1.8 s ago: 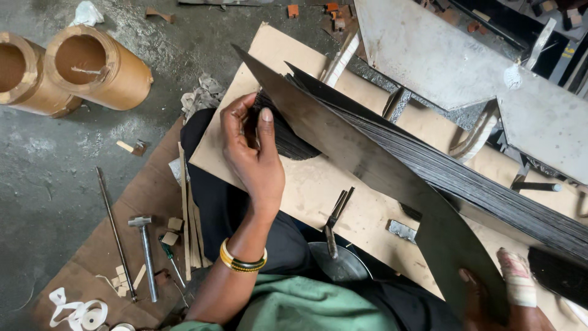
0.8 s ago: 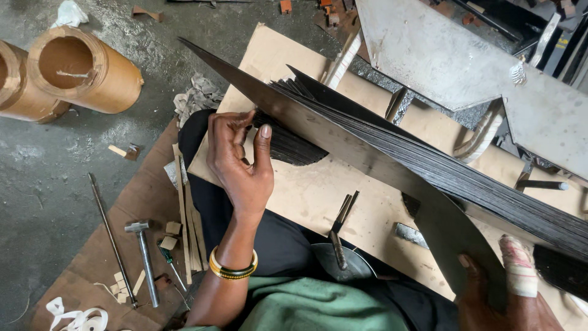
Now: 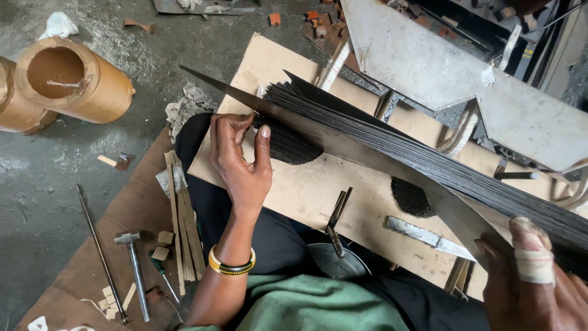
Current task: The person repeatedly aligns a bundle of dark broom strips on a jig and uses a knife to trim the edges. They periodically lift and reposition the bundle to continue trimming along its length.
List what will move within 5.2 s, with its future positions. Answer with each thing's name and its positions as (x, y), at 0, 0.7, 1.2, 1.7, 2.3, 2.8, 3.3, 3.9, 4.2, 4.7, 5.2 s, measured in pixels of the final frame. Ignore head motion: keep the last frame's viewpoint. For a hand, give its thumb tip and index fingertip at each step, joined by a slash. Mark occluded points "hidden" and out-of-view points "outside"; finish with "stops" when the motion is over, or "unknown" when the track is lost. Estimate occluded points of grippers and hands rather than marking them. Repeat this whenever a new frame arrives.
thin notched steel lamination sheet: (413, 178) (435, 188) (437, 198) (447, 190) (461, 191) (464, 193) (462, 196) (460, 195) (460, 195) (453, 199) (455, 194)
knife with dark taped handle: (434, 241) (434, 241) (434, 241) (434, 241) (568, 316) (529, 275) (561, 254) (520, 274) (515, 270) (556, 287) (563, 263)
left hand: (265, 124)/(250, 123) (253, 113)/(245, 98) (282, 142)/(269, 139) (442, 191)/(470, 169) (449, 181)/(471, 165) (455, 179)/(476, 164) (456, 176)/(473, 170) (450, 183)/(467, 176) (448, 184)/(468, 173) (451, 175)/(465, 168) (452, 170)/(459, 167)
right hand: (495, 251)/(516, 222) (505, 215)/(543, 200) (520, 231)/(546, 221) (486, 237)/(505, 232) (538, 307)/(550, 293) (522, 278)/(530, 279) (549, 262)/(583, 256) (522, 276)/(526, 264) (518, 279)/(518, 263) (574, 303)/(580, 292) (554, 264)/(573, 254)

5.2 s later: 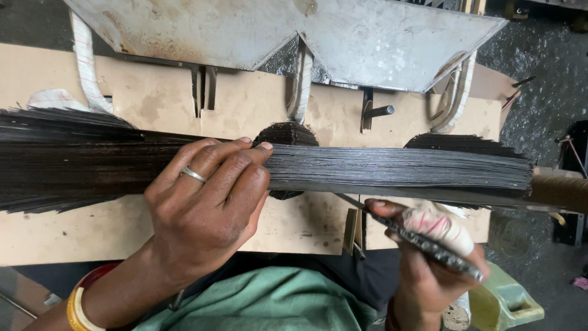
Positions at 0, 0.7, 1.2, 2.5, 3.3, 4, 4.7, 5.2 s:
thin notched steel lamination sheet: (287, 187) (284, 183) (282, 187) (273, 191) hidden hidden hidden hidden
thin notched steel lamination sheet: (300, 13) (300, 13) (300, 13) (300, 13) (300, 13) (286, 6) (321, 108) (315, 224)
knife with dark taped handle: (407, 235) (337, 265) (340, 263) (313, 237) (315, 229) stops
left hand: (257, 171)/(256, 169) (254, 169)/(251, 172) (253, 174)/(251, 174) (158, 229)/(178, 138) (150, 222)/(189, 139) (257, 66)/outside (220, 181)/(206, 107) (251, 260)/(249, 231)
right hand: (403, 235)/(416, 220) (347, 281)/(346, 248) (354, 252)/(350, 231) (323, 246)/(315, 229) (371, 171)/(345, 169) (307, 76)/outside (345, 164)/(395, 136) (587, 208)/(587, 190)

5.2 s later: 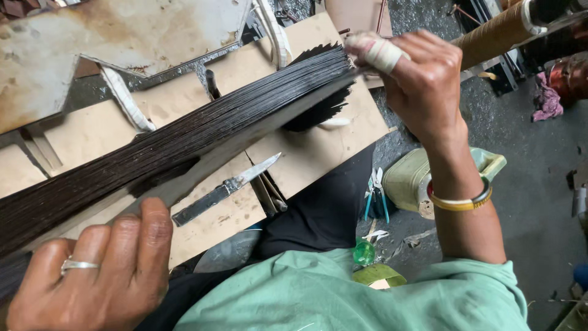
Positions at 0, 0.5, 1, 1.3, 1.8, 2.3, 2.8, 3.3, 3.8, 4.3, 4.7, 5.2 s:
thin notched steel lamination sheet: (179, 179) (173, 177) (167, 193) (186, 189) (184, 169) (182, 164) (176, 169) (141, 177) (159, 197) (139, 194) (140, 191) hidden
left hand: (144, 234)/(130, 212) (159, 191)/(144, 200) (148, 239)/(131, 227) (165, 237)/(147, 225) (166, 206)/(149, 197) (168, 183)/(149, 188) (169, 180)/(147, 188) (133, 163)/(132, 168) (126, 194)/(117, 211) (125, 194)/(92, 164) (135, 203)/(85, 131) (121, 226)/(98, 163)
right hand: (372, 57)/(351, 43) (374, 68)/(348, 57) (359, 86)/(405, 52) (337, 93)/(380, 69) (339, 96)/(368, 88) (336, 99)/(360, 90) (345, 94)/(389, 72) (378, 57)/(378, 58) (400, 86)/(400, 82) (346, 106)/(351, 73) (299, 141)/(248, 141) (277, 140)/(231, 153)

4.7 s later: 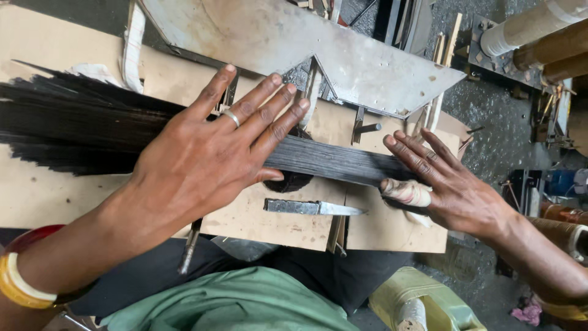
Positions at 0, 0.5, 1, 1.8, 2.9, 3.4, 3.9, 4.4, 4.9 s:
thin notched steel lamination sheet: (318, 37) (318, 37) (318, 37) (305, 53) (243, 266) (212, 218) (178, 197) (255, 178) (256, 179)
left hand: (274, 175)/(294, 105) (233, 179)/(256, 122) (255, 156)/(262, 85) (273, 90)/(270, 16) (125, 268)/(120, 275) outside outside outside (40, 160)/(17, 154)
right hand: (398, 205)/(372, 182) (375, 190)/(343, 179) (354, 188)/(335, 150) (308, 90)/(327, 12) (345, 205)/(340, 180) (340, 207)/(336, 183) (298, 190)/(301, 160) (318, 214)/(323, 179) (316, 218)/(327, 192)

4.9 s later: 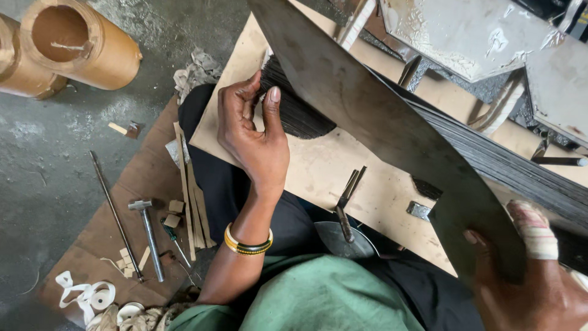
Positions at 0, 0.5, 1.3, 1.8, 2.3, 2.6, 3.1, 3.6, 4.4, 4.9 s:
thin notched steel lamination sheet: (446, 170) (444, 166) (440, 171) (450, 161) (471, 174) (469, 175) (477, 177) (527, 175) (518, 170) (524, 165)
knife with dark taped handle: (421, 211) (421, 211) (421, 211) (421, 211) (421, 211) (421, 211) (421, 211) (450, 216) (527, 277) (526, 254)
left hand: (273, 90)/(260, 80) (280, 93)/(267, 86) (281, 96)/(266, 88) (285, 77)/(245, 52) (265, 81)/(275, 81) (265, 96)/(262, 84) (315, 110)/(304, 106) (501, 153)/(515, 149) (480, 159)/(503, 149) (489, 154)/(509, 145)
right hand: (483, 238)/(522, 213) (477, 218)/(517, 199) (478, 213)/(517, 184) (494, 197)/(535, 164) (549, 205)/(572, 192) (564, 210)/(581, 196) (567, 217)/outside (496, 227)/(507, 209) (578, 285)/outside outside

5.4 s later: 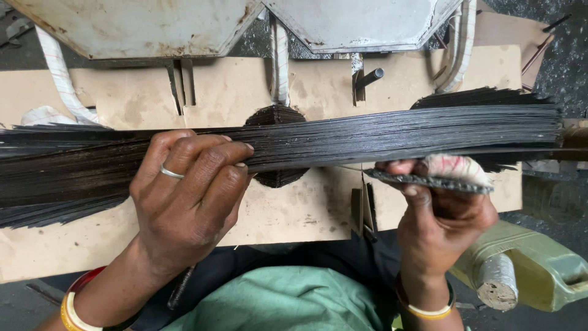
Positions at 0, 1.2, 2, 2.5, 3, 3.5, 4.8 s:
thin notched steel lamination sheet: (278, 167) (279, 164) (304, 175) (308, 172) (263, 187) (263, 187) hidden
knife with dark taped handle: (409, 180) (356, 239) (338, 254) (332, 248) (406, 311) (317, 224) (296, 209)
left hand: (244, 160)/(239, 167) (254, 160)/(242, 169) (293, 178)/(289, 174) (296, 180)/(297, 170) (292, 181)/(306, 156) (169, 218)/(169, 126) (157, 216)/(164, 140)
right hand: (447, 221)/(409, 180) (363, 265)/(362, 233) (350, 277)/(345, 247) (351, 271)/(348, 230) (405, 306)/(399, 290) (298, 242)/(281, 225) (342, 172)/(315, 140)

